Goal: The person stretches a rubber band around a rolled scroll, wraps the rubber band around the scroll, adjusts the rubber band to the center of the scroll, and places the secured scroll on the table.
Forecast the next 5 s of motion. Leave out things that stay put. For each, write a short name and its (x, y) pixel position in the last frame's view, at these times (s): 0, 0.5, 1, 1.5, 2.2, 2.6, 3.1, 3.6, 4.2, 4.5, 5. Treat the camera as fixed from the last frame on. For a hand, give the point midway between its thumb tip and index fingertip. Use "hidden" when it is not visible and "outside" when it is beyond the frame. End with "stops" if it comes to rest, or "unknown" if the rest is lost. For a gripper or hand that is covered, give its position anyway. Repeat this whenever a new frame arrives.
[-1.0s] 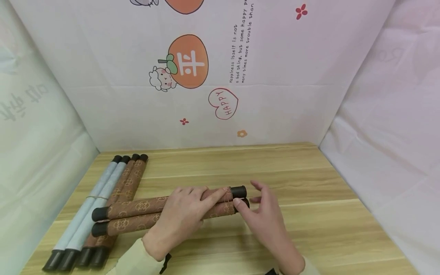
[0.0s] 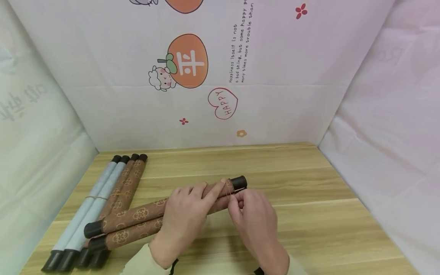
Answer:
brown patterned rolled scroll: (168, 213) (169, 214) (167, 217) (176, 220) (181, 222) (185, 222) (195, 216) (198, 215) (197, 219) (194, 217) (192, 216)
thin tan rubber band: (229, 192) (227, 191) hidden hidden hidden hidden hidden hidden hidden (248, 209) (244, 210)
left hand: (224, 192) (216, 197) (217, 201) (219, 211) (221, 213) (219, 215) (202, 216) (188, 216) (185, 218) (184, 217) (182, 216)
right hand: (238, 203) (238, 204) (235, 200) (232, 207) (231, 213) (234, 213) (244, 213) stops

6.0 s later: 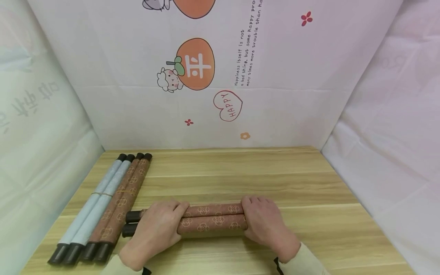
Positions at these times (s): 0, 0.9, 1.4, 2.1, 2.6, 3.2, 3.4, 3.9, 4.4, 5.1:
brown patterned rolled scroll: (197, 219) (199, 223) (201, 223) (204, 224) (201, 220) (203, 222) (203, 222) (207, 224) (208, 225) (205, 219)
left hand: (188, 216) (189, 219) (191, 221) (193, 221) (191, 217) (192, 219) (192, 219) (196, 221) (198, 222) (194, 217)
right hand: (251, 220) (245, 221) (239, 222) (234, 222) (248, 222) (248, 223) (244, 224) (235, 227) (230, 229) (239, 219)

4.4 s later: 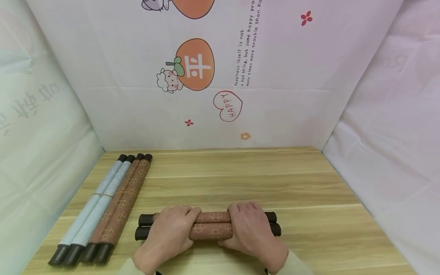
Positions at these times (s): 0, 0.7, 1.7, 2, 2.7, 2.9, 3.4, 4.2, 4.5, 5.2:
left hand: (199, 223) (194, 218) (189, 222) (191, 222) (194, 222) (195, 223) (199, 226) (195, 221) (194, 220) (191, 224)
right hand: (230, 229) (239, 219) (248, 221) (246, 223) (237, 225) (236, 225) (228, 228) (243, 221) stops

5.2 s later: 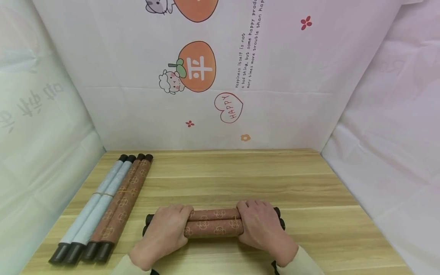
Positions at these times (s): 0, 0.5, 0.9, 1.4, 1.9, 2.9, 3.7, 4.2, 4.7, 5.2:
left hand: (191, 224) (192, 224) (193, 224) (196, 226) (198, 228) (193, 223) (195, 225) (196, 227) (199, 229) (196, 221)
right hand: (246, 222) (243, 225) (236, 226) (229, 231) (224, 231) (243, 223) (234, 228) (227, 230) (220, 232) (222, 223)

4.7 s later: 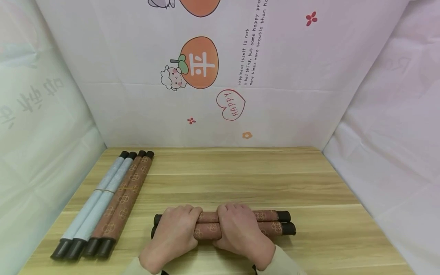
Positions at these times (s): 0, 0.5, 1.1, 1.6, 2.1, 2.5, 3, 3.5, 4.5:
brown patterned rolled scroll: (223, 225) (219, 218) (219, 218) (220, 222) (220, 222) (223, 222) (220, 219) (220, 218) (220, 204)
thin tan rubber band: hidden (225, 213) (224, 217) hidden hidden hidden (222, 215) (222, 211) (220, 201)
left hand: (200, 227) (198, 218) (197, 217) (199, 221) (200, 222) (201, 222) (199, 220) (204, 223) (203, 212)
right hand: (222, 230) (223, 221) (231, 221) (232, 225) (227, 228) (223, 228) (228, 223) (230, 217) (231, 206)

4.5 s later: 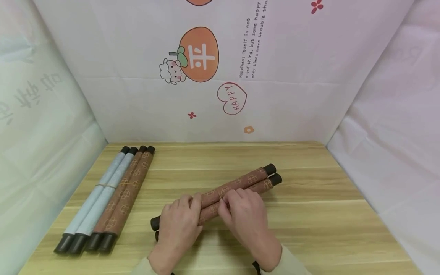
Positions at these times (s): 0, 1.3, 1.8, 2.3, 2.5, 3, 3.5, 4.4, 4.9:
brown patterned rolled scroll: (221, 201) (218, 197) (218, 190) (215, 190) (216, 192) (215, 191) (215, 192) (191, 181) (167, 179)
thin tan rubber band: (221, 198) (219, 196) (219, 193) (216, 190) (217, 192) (217, 192) (216, 193) (191, 180) (167, 178)
left hand: (203, 209) (199, 208) (209, 215) (216, 218) (216, 221) (216, 221) (216, 224) (192, 201) (164, 197)
right hand: (231, 203) (232, 198) (230, 201) (230, 195) (230, 196) (231, 196) (231, 198) (236, 191) (248, 190)

